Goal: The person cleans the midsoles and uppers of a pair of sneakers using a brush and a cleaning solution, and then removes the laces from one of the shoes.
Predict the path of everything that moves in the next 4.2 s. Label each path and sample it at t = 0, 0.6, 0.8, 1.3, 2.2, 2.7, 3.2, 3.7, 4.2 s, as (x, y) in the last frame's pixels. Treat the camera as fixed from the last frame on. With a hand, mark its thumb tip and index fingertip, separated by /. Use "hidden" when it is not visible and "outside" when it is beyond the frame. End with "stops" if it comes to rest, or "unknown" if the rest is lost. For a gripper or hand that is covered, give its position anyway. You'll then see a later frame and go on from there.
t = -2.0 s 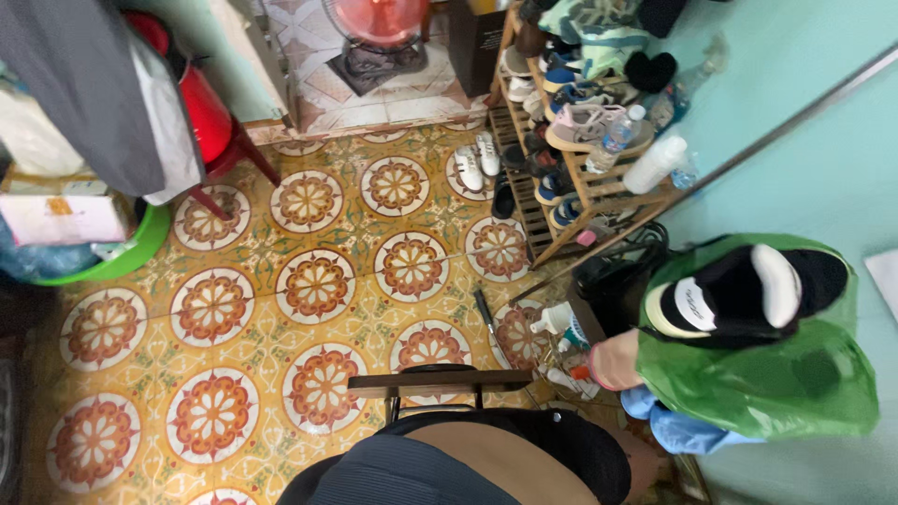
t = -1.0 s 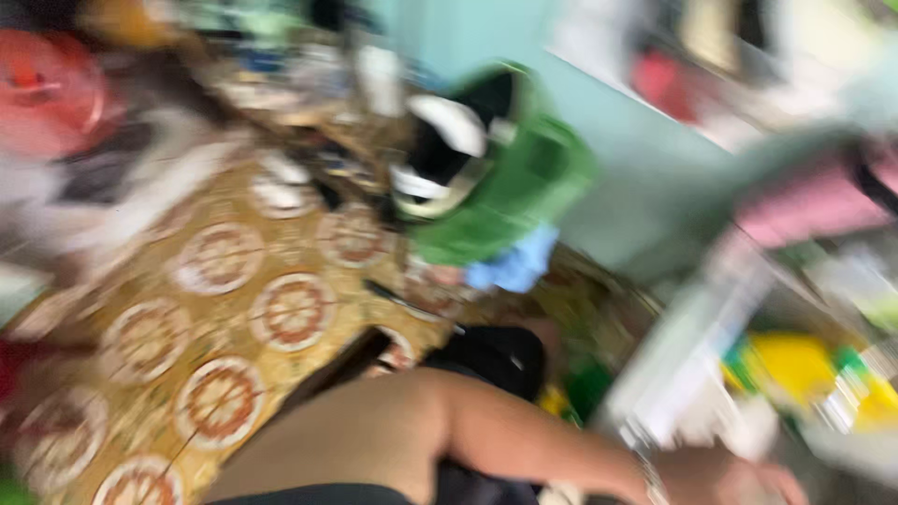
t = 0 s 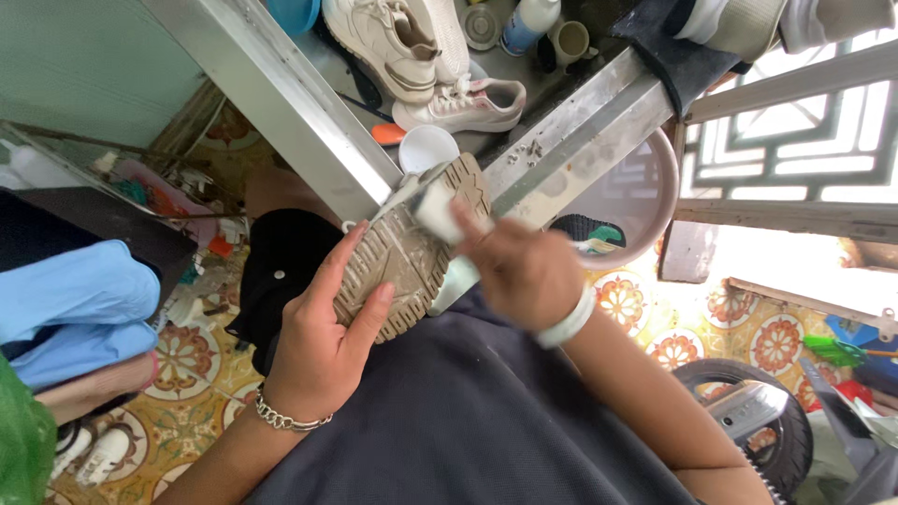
cream sneaker with brown logo: (407, 250) (422, 239) (413, 256) (421, 230) (400, 223) (366, 241) (291, 185) (300, 149) (353, 146)
white scrubbing brush: (446, 213) (407, 255) (471, 198) (522, 210) (481, 197) (450, 233) (466, 133) (468, 142) (469, 151)
cream shoelace: hidden (353, 220) (358, 227) (372, 212) (352, 196) (329, 208) (204, 143) (236, 121) (298, 119)
left hand: (386, 288)/(362, 224) (391, 298)/(366, 226) (392, 303)/(368, 234) (389, 317)/(396, 263) (365, 304)/(396, 280) (359, 316)/(320, 247) (309, 284)/(266, 238) (332, 246)/(270, 194) (387, 239)/(341, 172)
right hand: (461, 250)/(454, 205) (465, 274)/(442, 227) (475, 248)/(468, 198) (532, 253)/(527, 206) (501, 232)/(492, 193) (473, 273)/(462, 225) (476, 184)/(475, 136) (420, 159)/(426, 161) (485, 188)/(488, 147)

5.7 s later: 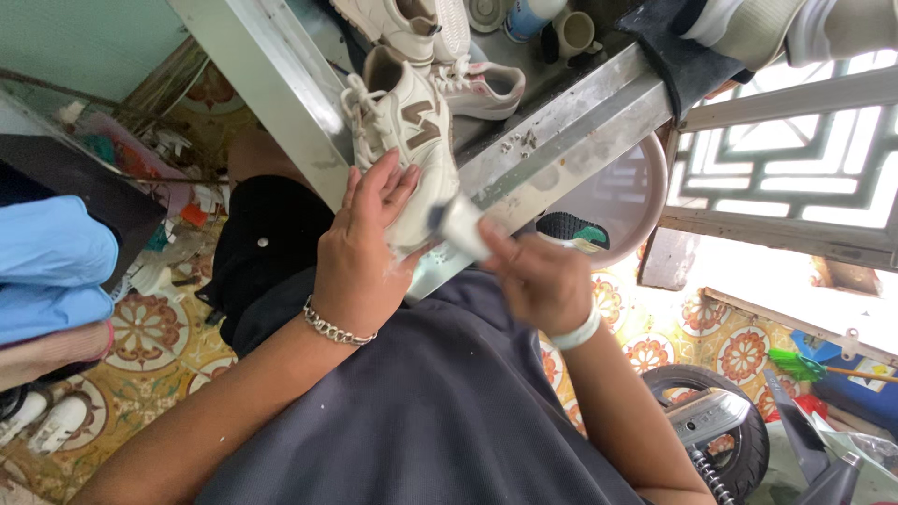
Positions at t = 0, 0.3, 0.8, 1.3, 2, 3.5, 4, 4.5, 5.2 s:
cream sneaker with brown logo: (411, 147) (408, 155) (399, 166) (401, 173) (385, 191) (387, 185) (388, 189) (333, 118) (367, 76)
white scrubbing brush: (463, 229) (466, 208) (430, 221) (417, 230) (475, 141) (449, 187) (428, 211) (443, 102) (531, 114)
cream shoelace: (365, 123) (367, 138) (355, 144) (362, 147) (352, 165) (354, 157) (355, 152) (306, 76) outside
left hand: (439, 232)/(399, 154) (415, 251)/(402, 173) (387, 256)/(380, 201) (373, 260)/(364, 208) (351, 277)/(352, 227) (353, 267)/(353, 222) (352, 266)/(350, 220) (249, 191)/(306, 144) (463, 161)/(491, 41)
right hand: (474, 277)/(467, 242) (473, 261)/(467, 221) (456, 273)/(445, 232) (477, 236)/(460, 203) (486, 198)/(477, 155) (477, 220)/(471, 185) (490, 229)/(481, 187) (467, 116)/(466, 114) (547, 170)/(552, 117)

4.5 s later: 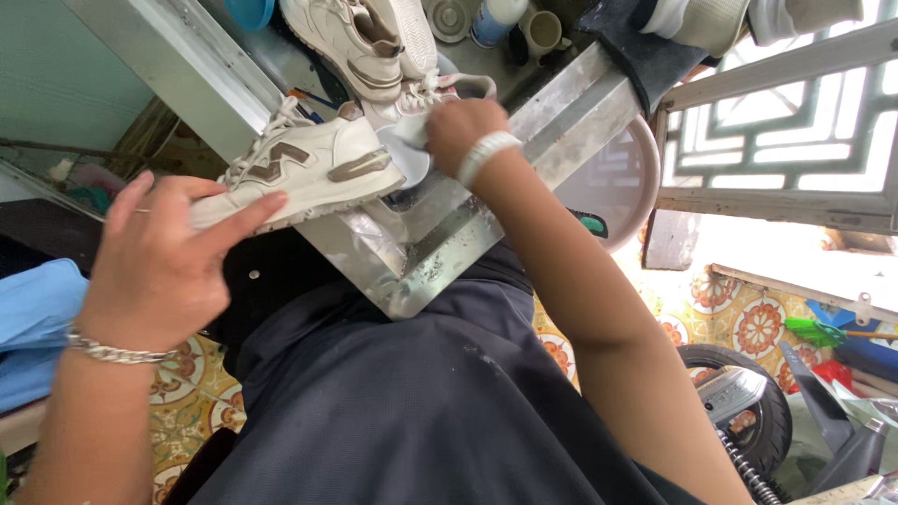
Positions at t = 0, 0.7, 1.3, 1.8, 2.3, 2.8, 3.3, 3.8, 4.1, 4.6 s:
cream sneaker with brown logo: (297, 171) (314, 136) (346, 144) (342, 142) (350, 154) (363, 154) (373, 148) (398, 176) (411, 191) (374, 192)
white scrubbing brush: (413, 130) (483, 141) (467, 222) (470, 214) (508, 198) (522, 192) (510, 204) (499, 212) (478, 281) (409, 291)
cream shoelace: (267, 137) (311, 65) (345, 100) (337, 97) (348, 111) (356, 116) (363, 111) (357, 104) (377, 116) (337, 137)
left hand: (228, 249)/(274, 200) (424, 195)/(421, 89) (465, 211)/(484, 94) (468, 209)/(479, 94) (464, 219)/(485, 111) (473, 232)/(491, 129) (467, 234)/(492, 126) (439, 252)/(445, 194) (448, 262)/(422, 213) (413, 275)/(323, 223)
right hand: (437, 140)/(437, 137) (507, 191)/(502, 142) (515, 239)/(512, 206) (511, 239)/(513, 206) (525, 239)/(524, 204) (527, 240)/(527, 210) (528, 245)/(528, 210) (525, 242)/(528, 205) (508, 299)/(510, 261) (456, 310)/(447, 273)

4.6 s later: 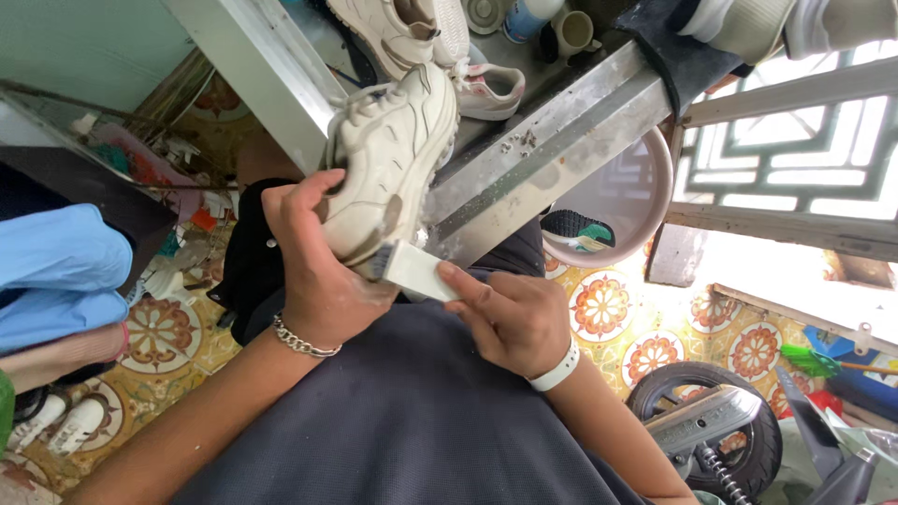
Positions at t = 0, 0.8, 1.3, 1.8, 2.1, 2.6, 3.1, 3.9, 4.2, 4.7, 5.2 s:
cream sneaker with brown logo: (390, 166) (373, 182) (383, 203) (383, 209) (386, 215) (384, 221) (390, 221) (398, 180) (390, 171) (385, 175) (378, 214)
white scrubbing brush: (417, 271) (420, 225) (457, 189) (437, 220) (448, 206) (470, 170) (490, 162) (540, 138) (474, 111) (443, 122) (403, 136)
cream shoelace: (358, 105) (338, 142) (352, 156) (358, 159) (363, 163) (366, 167) (372, 171) (406, 173) (400, 168) (382, 171) (385, 210)
left hand: (422, 255)/(337, 191) (375, 278)/(339, 217) (370, 287)/(348, 245) (361, 295)/(353, 245) (359, 292)/(354, 247) (363, 296)/(359, 245) (363, 305)/(357, 253) (356, 244)/(351, 249) (344, 248)/(346, 246) (400, 296)/(395, 266) (390, 244)/(364, 236)
right hand: (462, 295)/(456, 255) (455, 262)/(441, 227) (476, 238)/(466, 201) (488, 238)/(478, 203) (490, 225)/(485, 187) (491, 217)/(490, 176) (496, 210)/(495, 172) (543, 181)/(556, 144) (490, 148)/(492, 107) (422, 188)/(418, 167) (428, 214)/(429, 208)

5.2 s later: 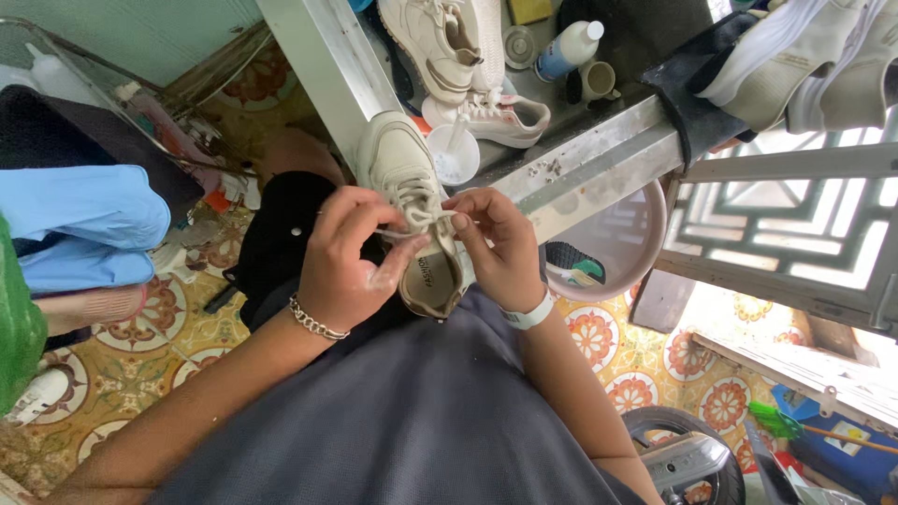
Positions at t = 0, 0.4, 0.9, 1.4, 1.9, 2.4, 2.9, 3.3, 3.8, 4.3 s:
cream sneaker with brown logo: (411, 210) (411, 207) (415, 207) (407, 202) (414, 218) (415, 213) (415, 214) (408, 223) (434, 218) (427, 223)
cream shoelace: (418, 208) (431, 212) (430, 217) (425, 216) (420, 215) (422, 203) (418, 225) (404, 233) (417, 214) (451, 252)
left hand: (420, 239)/(399, 227) (411, 242)/(407, 238) (399, 272)/(383, 268) (423, 272)/(422, 245) (391, 255)/(373, 243) (395, 253)/(401, 233) (386, 261)/(357, 248) (311, 267)/(303, 272) (274, 177)/(248, 193) (392, 250)/(447, 194)
right hand: (455, 219)/(456, 213) (505, 199)/(502, 196) (486, 211)/(492, 179) (444, 251)/(450, 244) (616, 215)/(604, 218) (446, 248)/(439, 210) (460, 259)/(453, 233) (455, 259)/(451, 240) (476, 258)/(474, 240) (500, 299)/(519, 294)

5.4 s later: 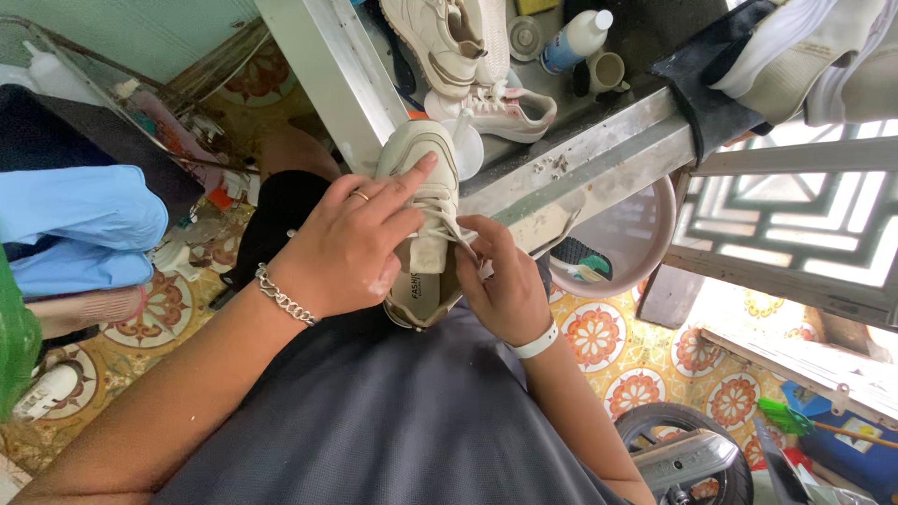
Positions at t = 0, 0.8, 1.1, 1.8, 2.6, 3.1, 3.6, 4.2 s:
cream sneaker with brown logo: (424, 217) (392, 243) (390, 233) (432, 228) (425, 231) (428, 228) (440, 231) (437, 232)
cream shoelace: (438, 222) (391, 251) (384, 247) (406, 227) (437, 216) (457, 221) (465, 215) (422, 217)
left hand: (392, 252)/(411, 229) (283, 272)/(315, 281) (210, 285)/(238, 304) (172, 198)/(178, 215) (396, 240)/(425, 188) (401, 249)/(419, 189) (434, 244)/(426, 222) (367, 181)/(328, 192)
right hand: (462, 250)/(466, 216) (454, 270)/(464, 224) (451, 268)/(461, 210) (473, 266)/(473, 217) (458, 228)/(494, 241) (568, 194)/(585, 240) (481, 263)/(501, 223) (484, 253)/(501, 220)

